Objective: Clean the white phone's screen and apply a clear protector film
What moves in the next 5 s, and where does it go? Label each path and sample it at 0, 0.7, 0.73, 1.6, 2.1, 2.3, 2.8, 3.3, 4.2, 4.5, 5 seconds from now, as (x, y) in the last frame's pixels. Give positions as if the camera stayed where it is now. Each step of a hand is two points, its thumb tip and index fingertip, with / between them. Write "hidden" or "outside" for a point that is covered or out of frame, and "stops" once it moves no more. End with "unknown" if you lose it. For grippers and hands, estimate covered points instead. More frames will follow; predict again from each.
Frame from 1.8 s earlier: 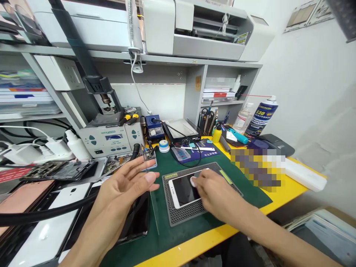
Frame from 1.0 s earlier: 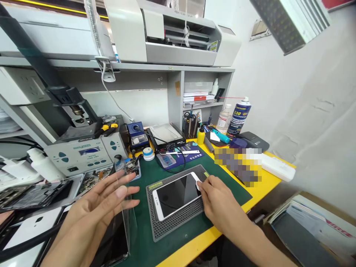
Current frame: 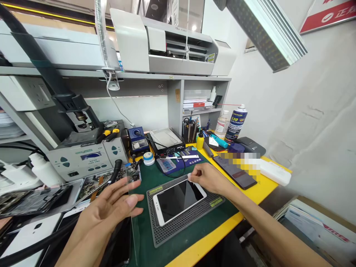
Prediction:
small white cleaning wipe: (190, 177) (192, 194) (193, 195) (169, 190) (155, 196) (155, 200) (157, 216) (182, 203) (221, 183) (224, 183) (212, 175)
clear screen protector: (133, 215) (130, 208) (130, 209) (118, 211) (118, 210) (119, 209) (121, 212) (124, 210) (155, 189) (167, 178) (164, 173)
left hand: (139, 192)/(130, 177) (131, 186)/(137, 178) (128, 184)/(138, 178) (120, 181)/(133, 178) (117, 179)/(130, 177) (117, 180)/(131, 177) (120, 183)/(132, 179) (127, 187)/(137, 179) (147, 188)/(156, 185) (170, 172)/(171, 174) (167, 164)/(168, 166)
right hand: (191, 178)/(196, 183) (195, 190)/(198, 203) (196, 190)/(199, 203) (182, 199)/(172, 198) (170, 202)/(159, 201) (170, 210)/(155, 207) (173, 225)/(160, 221) (199, 213)/(180, 202) (225, 182)/(217, 182) (227, 183)/(219, 183) (214, 174)/(208, 177)

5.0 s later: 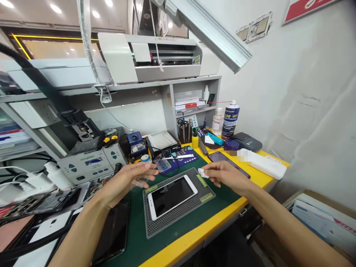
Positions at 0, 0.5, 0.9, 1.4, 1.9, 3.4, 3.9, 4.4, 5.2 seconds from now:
small white cleaning wipe: (202, 172) (184, 188) (165, 195) (182, 174) (147, 196) (192, 155) (185, 153) (183, 158) (183, 153)
left hand: (154, 163)/(158, 166) (150, 167)/(154, 171) (152, 168)/(157, 172) (151, 168)/(157, 173) (149, 166)/(156, 171) (148, 169)/(155, 171) (150, 169)/(158, 174) (150, 170)/(158, 175) (151, 169)/(160, 176)
right hand: (202, 171)/(199, 174) (188, 197)/(183, 196) (163, 220)/(160, 201) (185, 183)/(181, 175) (147, 214)/(147, 194) (190, 149)/(191, 147) (181, 150)/(182, 145) stops

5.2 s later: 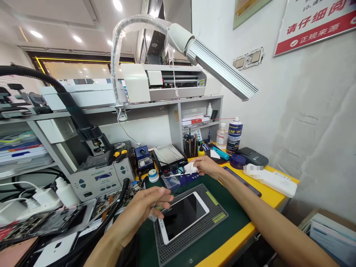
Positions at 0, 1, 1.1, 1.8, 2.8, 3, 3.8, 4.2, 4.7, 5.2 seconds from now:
clear screen protector: (165, 194) (165, 194) (165, 194) (170, 193) (176, 195) (176, 197) (177, 197) (177, 198) (178, 199) (179, 201)
left hand: (165, 187)/(172, 193) (166, 187)/(172, 193) (166, 187)/(173, 193) (168, 188)/(174, 196) (154, 202)/(158, 201) (155, 209)/(158, 205) (156, 208)/(160, 207) (156, 209)/(160, 209) (156, 211)/(160, 210) (158, 211)/(162, 207)
right hand: (188, 164)/(188, 163) (187, 169)/(187, 166) (187, 170)/(187, 167) (181, 171)/(180, 178) (191, 177)/(191, 188) (191, 177)/(191, 189) (191, 180)/(192, 192) (191, 180)/(194, 194) (192, 181)/(200, 197) (194, 182)/(203, 198)

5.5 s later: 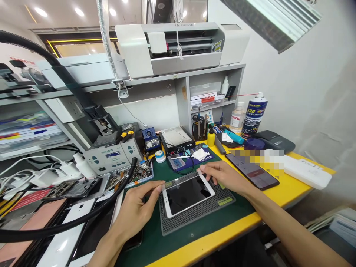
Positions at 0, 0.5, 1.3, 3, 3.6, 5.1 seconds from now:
clear screen protector: (184, 183) (184, 185) (184, 189) hidden (186, 190) (185, 192)
blue spray can with red straw: (254, 117) (254, 117) (254, 117) (316, 79) (345, 263) (237, 259)
right hand: (199, 165)/(209, 181) (199, 165)/(208, 180) (200, 164)/(202, 178) (310, 59)/(354, 19) (307, 244)/(311, 207) (225, 255)/(219, 226)

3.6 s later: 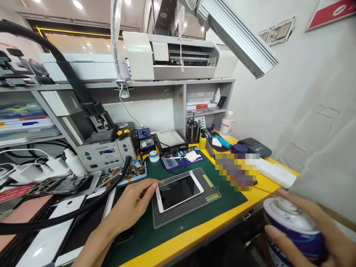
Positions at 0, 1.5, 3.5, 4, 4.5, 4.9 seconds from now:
blue spray can with red straw: (295, 236) (219, 242) hidden (311, 155) (258, 109) (241, 121)
left hand: (158, 186)/(164, 182) (159, 205)/(167, 196) (157, 204)/(161, 193) (157, 208)/(159, 184) (159, 205)/(160, 181) (159, 209)/(159, 181)
right hand: (271, 225)/(276, 196) (209, 240)/(206, 215) unknown

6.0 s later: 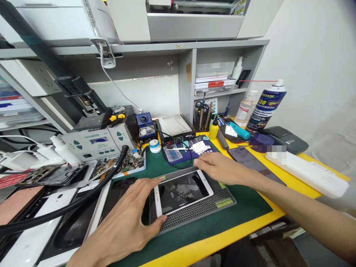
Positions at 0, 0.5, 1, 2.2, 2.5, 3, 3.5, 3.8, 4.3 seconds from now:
white smartphone: (183, 193) (184, 191) (181, 187) (180, 176) stops
clear screen protector: (183, 193) (184, 191) (181, 187) (180, 176) stops
left hand: (161, 211)/(164, 179) (159, 212)/(163, 182) (157, 205)/(158, 176) (154, 198)/(152, 169) (153, 198)/(154, 169) (153, 197)/(154, 169) (155, 198)/(156, 171) (155, 198)/(158, 175) (154, 196)/(157, 174)
right hand: (192, 162)/(199, 172) (197, 157)/(197, 171) (198, 155)/(201, 170) (199, 155)/(191, 158) (199, 155)/(194, 158) (199, 153)/(190, 157) (200, 163)/(197, 164) (201, 165)/(193, 164) (200, 167)/(194, 165)

